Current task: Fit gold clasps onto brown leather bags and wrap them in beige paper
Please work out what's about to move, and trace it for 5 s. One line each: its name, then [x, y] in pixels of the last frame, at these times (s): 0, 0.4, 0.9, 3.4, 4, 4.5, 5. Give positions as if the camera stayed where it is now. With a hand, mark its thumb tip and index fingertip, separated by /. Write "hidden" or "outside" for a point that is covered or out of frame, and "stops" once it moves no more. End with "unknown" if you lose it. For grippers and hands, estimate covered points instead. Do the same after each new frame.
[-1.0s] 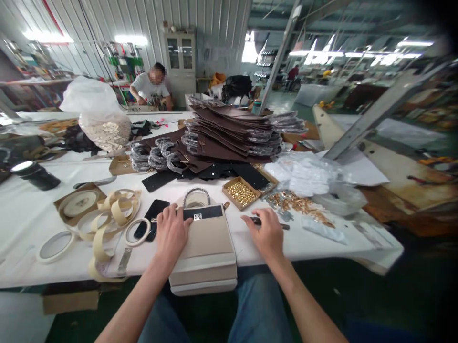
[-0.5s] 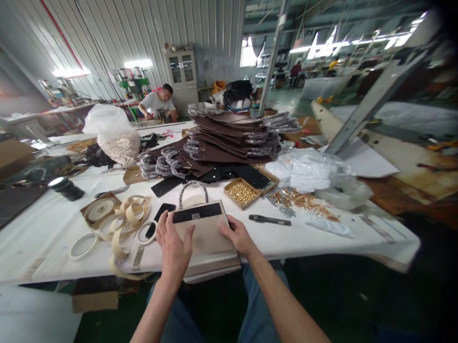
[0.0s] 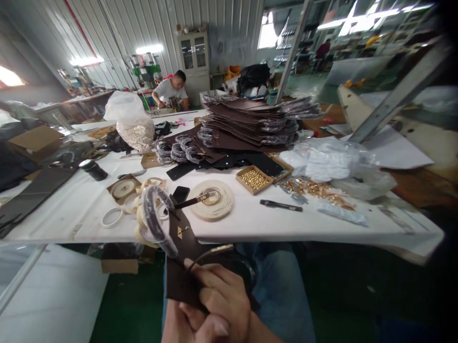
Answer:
brown leather bag panel with handle and beige backing: [192, 262] [178, 272] [218, 268] hidden hidden [231, 232] [224, 236]
small gold clasp fitting: hidden hidden hidden hidden hidden [321, 201] [209, 215]
left hand: [215, 310]/[190, 261] [172, 289]/[174, 266] [220, 281]/[220, 262] unknown
right hand: [184, 313]/[184, 307] [196, 292]/[189, 284] [227, 229]/[238, 221] [315, 186]/[310, 191] [345, 200]/[342, 201] [320, 202]/[320, 195] [213, 217]/[212, 215]

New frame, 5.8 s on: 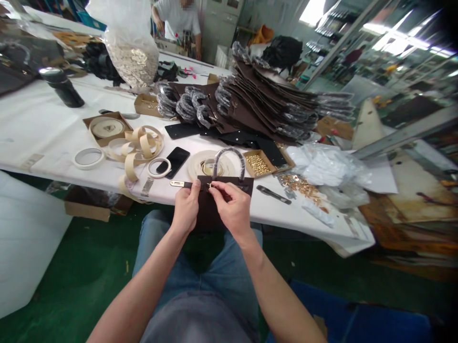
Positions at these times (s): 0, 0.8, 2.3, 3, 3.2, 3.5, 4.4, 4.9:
brown leather bag panel with handle and beige backing: [215, 204] [218, 206] hidden [215, 216] [216, 217] [216, 219] [220, 221] [219, 222]
small gold clasp fitting: [209, 186] [207, 196] hidden hidden hidden hidden hidden hidden
small gold clasp fitting: hidden hidden hidden hidden hidden [318, 186] [260, 218] [241, 194]
left hand: [200, 179]/[200, 196] [198, 189]/[202, 205] unknown
right hand: [213, 188]/[210, 185] [211, 197]/[206, 198] [310, 194]/[311, 193] [306, 193]/[306, 191] [307, 192]/[305, 191] [320, 190]/[318, 186] [267, 218]/[263, 207] [248, 195]/[241, 190]

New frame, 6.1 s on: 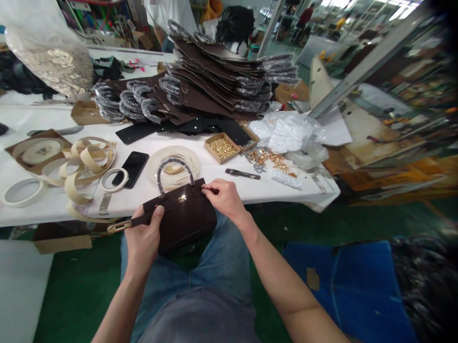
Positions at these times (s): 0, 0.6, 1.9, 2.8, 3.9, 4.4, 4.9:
brown leather bag panel with handle and beige backing: [183, 217] [187, 221] [192, 228] [177, 226] [178, 217] [223, 252] [219, 260]
left hand: [163, 207]/[161, 203] [172, 217]/[170, 208] [170, 219]/[166, 213] [147, 221]/[145, 215] [145, 225]/[149, 214] outside/[215, 251] unknown
right hand: [204, 189]/[200, 189] [203, 192]/[198, 195] [212, 199]/[214, 198] [194, 198]/[197, 195] [146, 258]/[159, 222] [193, 272]/[226, 248] [259, 284]/[271, 266]

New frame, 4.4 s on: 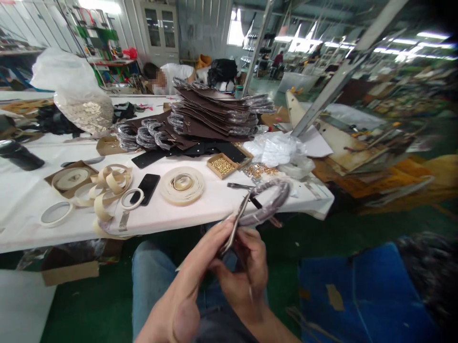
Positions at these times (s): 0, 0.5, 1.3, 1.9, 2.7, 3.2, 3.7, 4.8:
brown leather bag panel with handle and beige backing: [233, 243] [230, 241] [186, 222] [192, 211] [192, 208] stops
small silver backing plate: hidden hidden hidden hidden hidden hidden [260, 177] [202, 177]
left hand: [198, 287]/[227, 234] [183, 278]/[193, 201] [164, 214]/[163, 211] [171, 181]/[164, 184] [200, 179]/[195, 169] stops
right hand: [211, 256]/[234, 234] [258, 245]/[262, 229] [204, 191]/[202, 189] [199, 174]/[200, 175] [200, 175]/[208, 168] [262, 176]/[262, 179] [261, 177]/[262, 177] [203, 179]/[196, 171]

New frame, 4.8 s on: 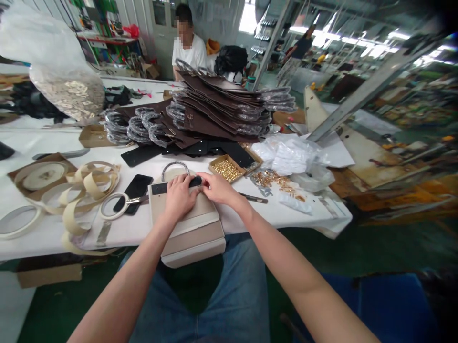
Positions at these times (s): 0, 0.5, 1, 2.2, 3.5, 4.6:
right hand: [203, 187]/[194, 178] [199, 186]/[192, 181] [198, 184]/[193, 181] [194, 179]/[194, 178] [197, 182]/[194, 176] [197, 183]/[196, 177]

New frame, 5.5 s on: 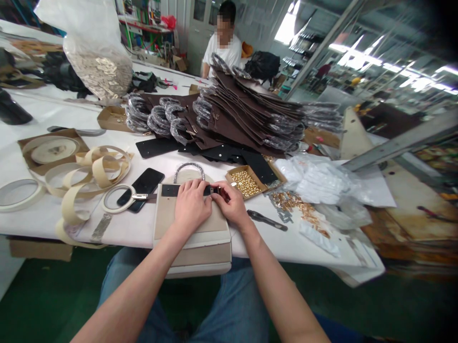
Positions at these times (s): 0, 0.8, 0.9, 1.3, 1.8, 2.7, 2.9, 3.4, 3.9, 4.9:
slim black metal hand tool: [267, 220] [267, 220] [267, 220] [267, 220] [267, 220] [267, 220] [267, 220] [264, 218] [264, 197] [224, 185]
left hand: [208, 196]/[210, 187] [209, 198]/[211, 189] [210, 198]/[212, 189] [211, 197]/[213, 188] [212, 197]/[213, 188] [201, 202]/[208, 185] [179, 204]/[184, 193] [195, 190]/[195, 187] [209, 191]/[204, 186] [207, 191]/[203, 183]
right hand: [214, 194]/[212, 187] [213, 195]/[211, 189] [214, 195]/[212, 190] [215, 194]/[215, 190] [216, 191]/[211, 185] [217, 191]/[212, 188] [217, 192]/[212, 190] [251, 217]/[258, 212] [276, 183]/[269, 192] [216, 162]/[217, 184]

